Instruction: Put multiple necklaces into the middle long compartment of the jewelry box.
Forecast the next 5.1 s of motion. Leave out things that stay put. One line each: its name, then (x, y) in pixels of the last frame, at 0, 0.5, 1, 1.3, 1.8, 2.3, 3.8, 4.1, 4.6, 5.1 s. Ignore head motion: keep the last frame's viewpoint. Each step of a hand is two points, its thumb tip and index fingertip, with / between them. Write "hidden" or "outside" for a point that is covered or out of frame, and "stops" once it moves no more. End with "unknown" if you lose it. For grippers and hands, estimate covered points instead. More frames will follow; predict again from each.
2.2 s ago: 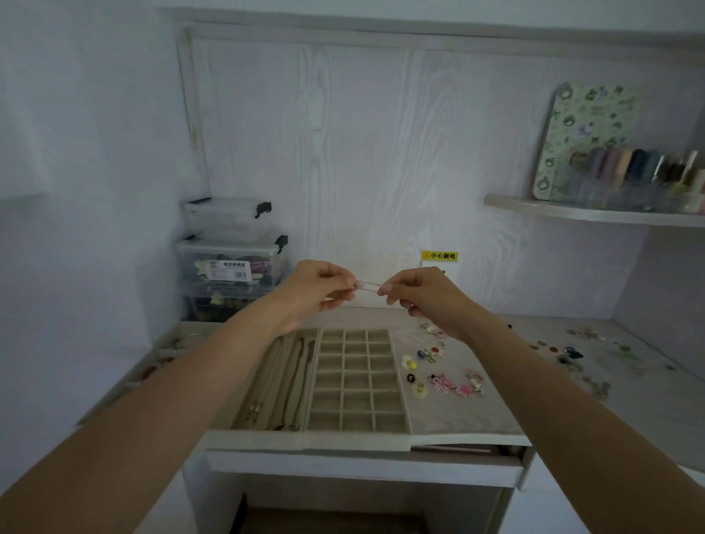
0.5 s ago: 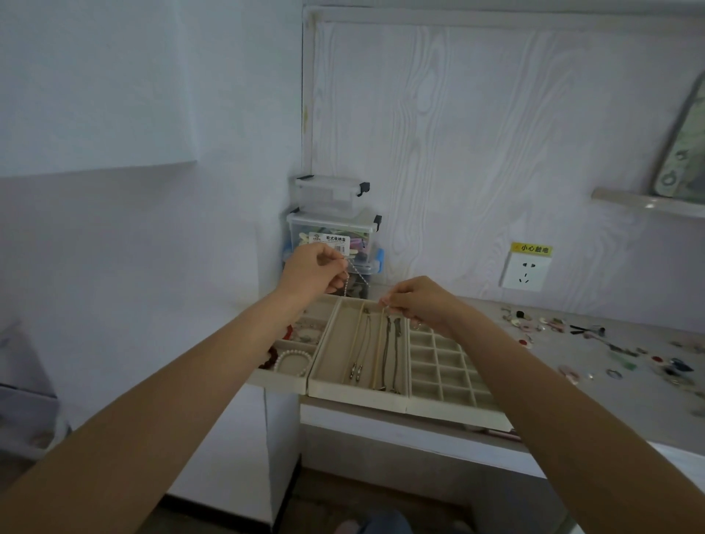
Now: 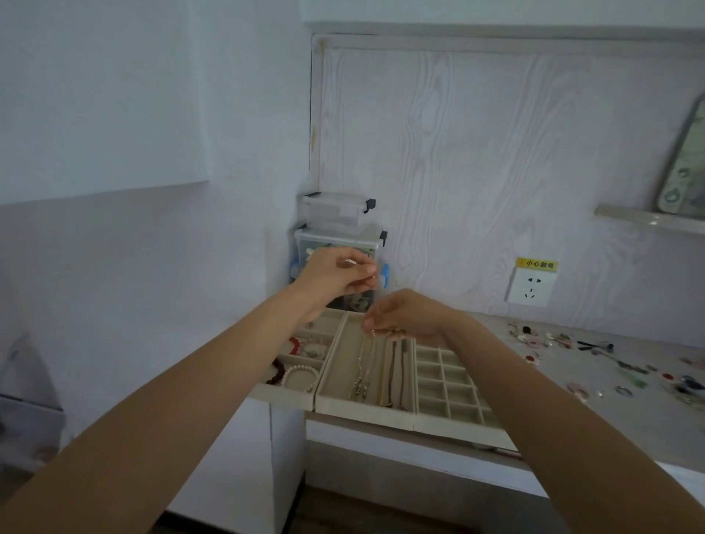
thin silver necklace: (373, 308) (373, 324) (376, 350) (378, 343) (381, 347) (380, 362) (374, 366) stops
left hand: (375, 269)/(377, 267) (362, 267)/(366, 266) (379, 287)/(382, 284) (383, 293)/(385, 292) (389, 302)/(390, 297) (390, 318)/(390, 316) (371, 371)/(385, 382) (364, 374)/(384, 388) (353, 364)/(377, 380) (357, 330)/(365, 329)
right hand: (364, 324)/(361, 325) (372, 348)/(370, 349) (374, 371)/(371, 369) (381, 360)/(374, 354) (385, 314)/(384, 310) (384, 315)/(389, 311) (400, 360)/(373, 359) (396, 363)/(372, 362) (397, 354)/(374, 347) (394, 334)/(379, 332)

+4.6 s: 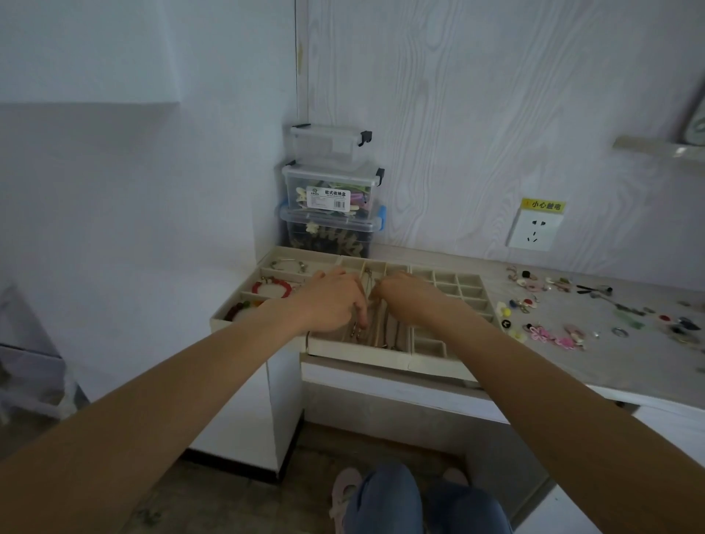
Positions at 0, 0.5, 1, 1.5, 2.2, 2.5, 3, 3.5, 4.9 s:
dark chain necklace with round pendant: (628, 309) (628, 309) (628, 309) (628, 309) (620, 307) (616, 306) (626, 281) (624, 235) (409, 200)
left hand: (347, 305)/(372, 321) (351, 273)/(360, 272) (348, 270)/(360, 271) (378, 267)/(395, 262) (583, 275)/(588, 276) (595, 293)/(605, 292) (599, 262)/(602, 268) (599, 205)/(615, 208) (350, 175)/(356, 188)
right hand: (393, 296)/(369, 290) (390, 277)/(374, 276) (385, 274)/(368, 265) (421, 268)/(402, 256) (633, 301)/(620, 296) (630, 305)/(628, 307) (638, 272)/(632, 279) (624, 247)/(616, 248) (445, 198)/(451, 216)

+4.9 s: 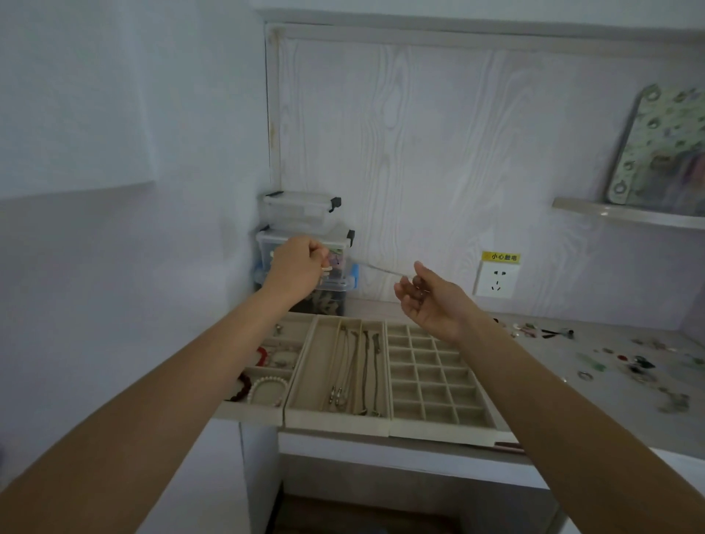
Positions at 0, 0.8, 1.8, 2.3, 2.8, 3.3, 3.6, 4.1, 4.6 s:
dark chain necklace with round pendant: (377, 269) (313, 338) (319, 362) (315, 370) (316, 367) (316, 369) (316, 365) stops
left hand: (321, 244)/(327, 255) (305, 332)/(308, 332) (305, 389)/(302, 399) (289, 345)/(307, 339) (286, 335)/(310, 324) (299, 339)/(313, 337) (316, 384)/(318, 345) (309, 400)/(316, 343) (310, 402)/(311, 363)
right hand: (411, 262)/(417, 279) (353, 312)/(348, 309) (327, 316)/(327, 314) (325, 323)/(319, 313) (323, 314)/(317, 312) (331, 313)/(322, 309) (330, 326)/(327, 323) stops

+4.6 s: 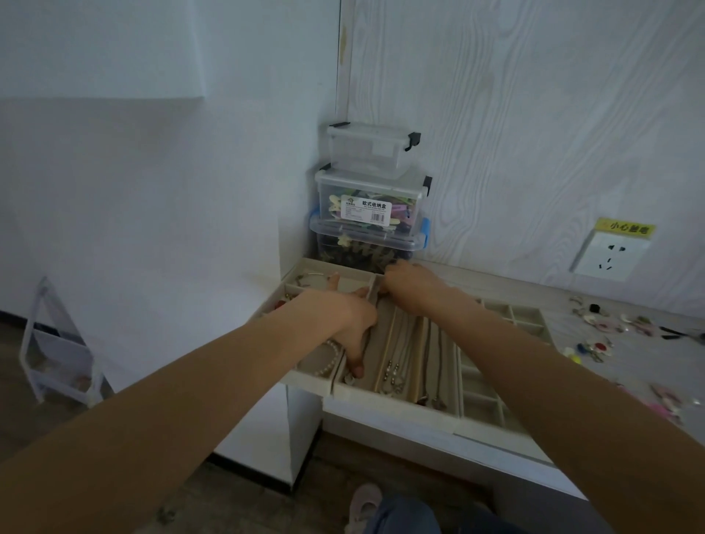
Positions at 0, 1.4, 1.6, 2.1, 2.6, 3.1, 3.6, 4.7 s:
pale fine chain necklace: hidden hidden hidden outside outside outside outside (572, 291)
left hand: (363, 374)/(366, 328) (364, 376)/(368, 329) (366, 372)/(371, 324) (475, 321)/(458, 322) outside outside outside (500, 202)/(505, 222)
right hand: (390, 286)/(384, 283) (390, 292)/(385, 293) (407, 290)/(388, 284) (528, 310)/(497, 288) outside outside outside (521, 251)/(543, 259)

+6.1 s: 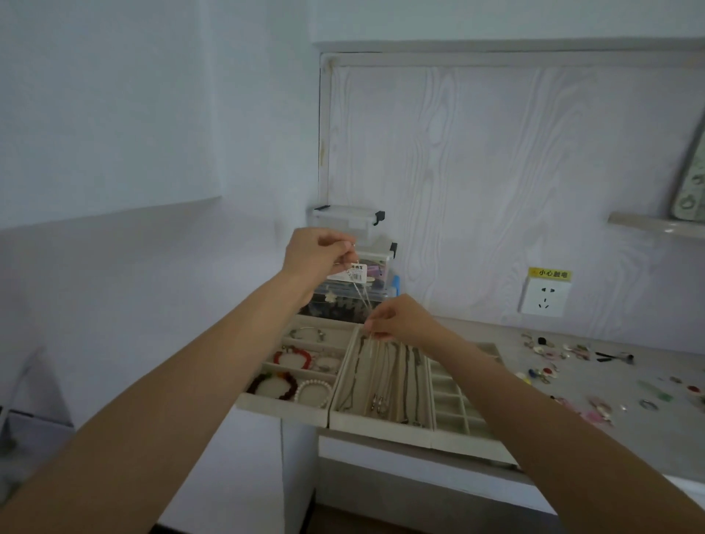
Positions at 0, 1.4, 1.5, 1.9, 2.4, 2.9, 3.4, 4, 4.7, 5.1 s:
pale fine chain necklace: (362, 292) (360, 332) (371, 329) (373, 332) (369, 350) (367, 356) (366, 368) (364, 374) (362, 369) (363, 382)
left hand: (345, 246)/(352, 243) (368, 282)/(365, 278) (372, 286)/(368, 281) (375, 285)/(373, 279) (371, 300)/(371, 295) (370, 312)/(372, 308) (367, 322)/(375, 321) (370, 375)/(372, 341) (364, 386)/(374, 337) (356, 415)/(368, 348)
right hand: (362, 325)/(363, 328) (359, 359)/(356, 353) (363, 338)/(358, 324) (365, 309)/(365, 311) (368, 329)/(368, 328) (383, 325)/(378, 324) (384, 328)/(377, 327) (385, 337)/(377, 329) (383, 339)/(371, 329) (385, 361)/(372, 355)

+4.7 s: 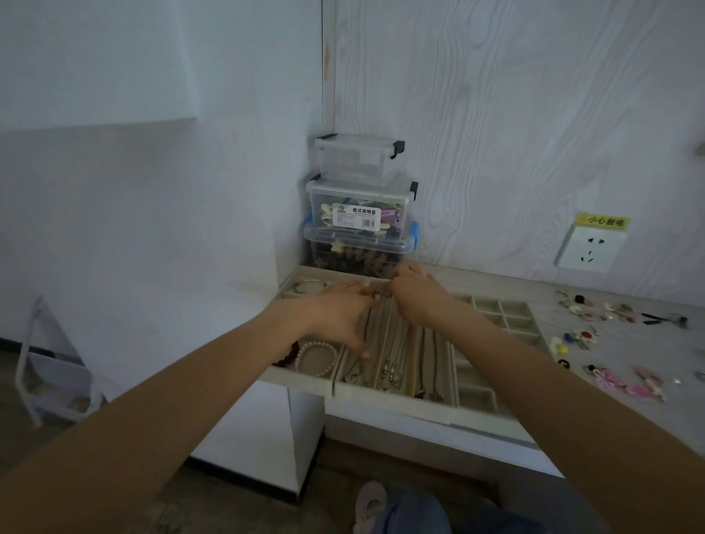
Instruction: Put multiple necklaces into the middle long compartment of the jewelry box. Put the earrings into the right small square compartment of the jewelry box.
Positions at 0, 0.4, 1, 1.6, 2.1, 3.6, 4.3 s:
pale fine chain necklace: (373, 336) (374, 350) (375, 350) hidden hidden hidden (397, 352)
silver necklace with pale pendant: hidden hidden hidden outside hidden outside (487, 267)
left hand: (375, 352)/(387, 295) (365, 382)/(380, 307) (373, 354)/(376, 308) (489, 290)/(494, 283) outside/(703, 323) outside (445, 242)/(462, 247)
right hand: (398, 296)/(384, 284) (400, 322)/(384, 314) (395, 321)/(375, 309) (558, 330)/(534, 308) outside outside (488, 247)/(479, 252)

